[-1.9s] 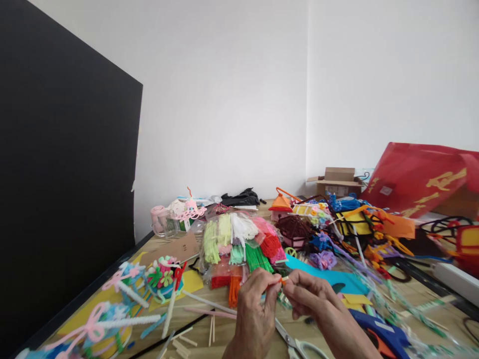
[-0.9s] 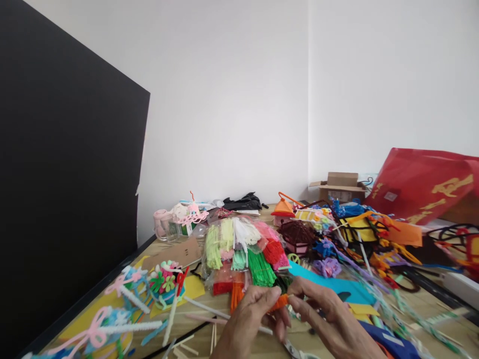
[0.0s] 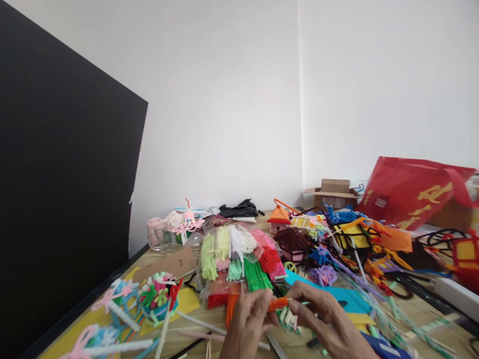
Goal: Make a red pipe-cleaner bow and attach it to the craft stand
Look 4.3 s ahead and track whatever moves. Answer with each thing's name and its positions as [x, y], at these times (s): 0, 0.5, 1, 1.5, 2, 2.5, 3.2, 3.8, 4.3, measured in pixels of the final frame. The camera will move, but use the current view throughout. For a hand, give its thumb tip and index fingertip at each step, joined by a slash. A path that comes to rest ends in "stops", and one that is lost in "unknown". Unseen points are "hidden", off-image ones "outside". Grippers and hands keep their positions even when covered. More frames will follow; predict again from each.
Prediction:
short orange pipe-cleaner piece: [278, 303] [285, 309] [280, 308] [268, 299] [271, 306] [272, 308] [272, 299] [266, 291] [266, 291]
left hand: [273, 294]/[281, 315] [284, 307]/[289, 331] [285, 309]/[285, 325] [275, 301]/[275, 304] [279, 302]/[283, 309] [282, 303]/[285, 315] [284, 308]/[277, 297] [273, 292]/[272, 293] [278, 294]/[278, 298]
right hand: [289, 302]/[291, 320] [293, 311]/[298, 324] [292, 305]/[299, 324] [288, 301]/[285, 300] [287, 304]/[288, 314] [286, 306]/[289, 318] [286, 302]/[287, 314] [284, 302]/[281, 311] [283, 295]/[282, 314]

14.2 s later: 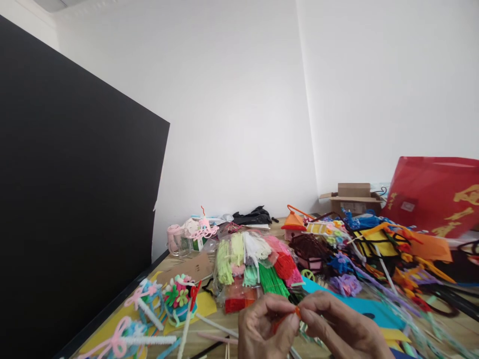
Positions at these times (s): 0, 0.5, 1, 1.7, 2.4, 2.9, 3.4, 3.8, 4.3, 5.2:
short orange pipe-cleaner piece: [287, 317] [297, 315] [294, 312] [293, 308] [288, 312] [289, 304] [287, 306] [292, 307] [289, 307] [283, 308]
left hand: [301, 319]/[297, 317] [301, 320]/[298, 320] [293, 310]/[289, 313] [294, 309]/[292, 307] [299, 313]/[297, 318] [287, 304]/[283, 307] [275, 288]/[292, 301] [286, 297]/[296, 320] [287, 299]/[295, 319] [292, 308]/[292, 315]

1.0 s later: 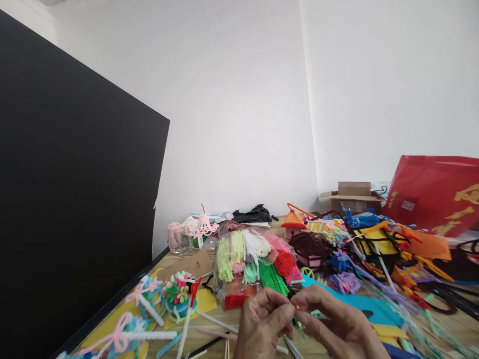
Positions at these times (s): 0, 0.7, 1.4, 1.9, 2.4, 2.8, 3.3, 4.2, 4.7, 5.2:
short orange pipe-cleaner piece: [294, 308] [293, 305] [288, 308] [290, 300] [287, 302] [292, 303] [289, 304] [283, 304] [289, 294] [287, 299]
left hand: [293, 307]/[289, 309] [294, 305]/[292, 303] [300, 309]/[297, 314] [287, 300]/[283, 303] [275, 285]/[292, 298] [286, 294]/[296, 316] [288, 296]/[295, 315] [293, 305]/[292, 311] [287, 300]/[280, 288] [277, 290]/[277, 294]

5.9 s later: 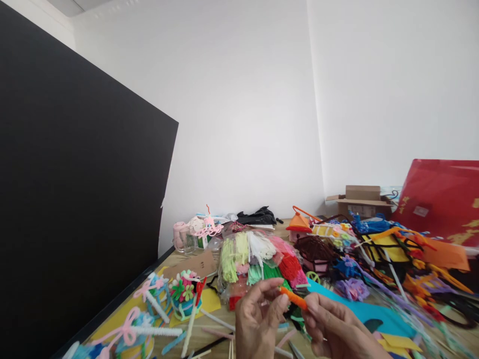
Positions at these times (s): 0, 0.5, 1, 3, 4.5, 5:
short orange pipe-cleaner piece: [294, 298] [293, 298] [291, 296] [283, 330] outside outside
left hand: [291, 297]/[283, 283] [281, 287]/[282, 293] [277, 284]/[281, 293] [271, 317]/[274, 337] unknown
right hand: [308, 303]/[312, 323] [310, 297]/[307, 316] [307, 298]/[307, 313] [291, 325]/[296, 330] outside outside

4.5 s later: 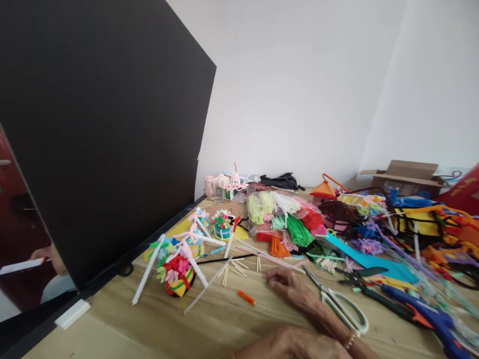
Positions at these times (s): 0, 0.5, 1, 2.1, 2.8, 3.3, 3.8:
thin wooden stick: hidden hidden hidden [258, 261] [264, 251] [263, 238] [265, 254]
long pale pink pipe cleaner: [269, 257] [269, 257] [269, 257] [269, 257] [282, 255] [276, 256] [260, 250]

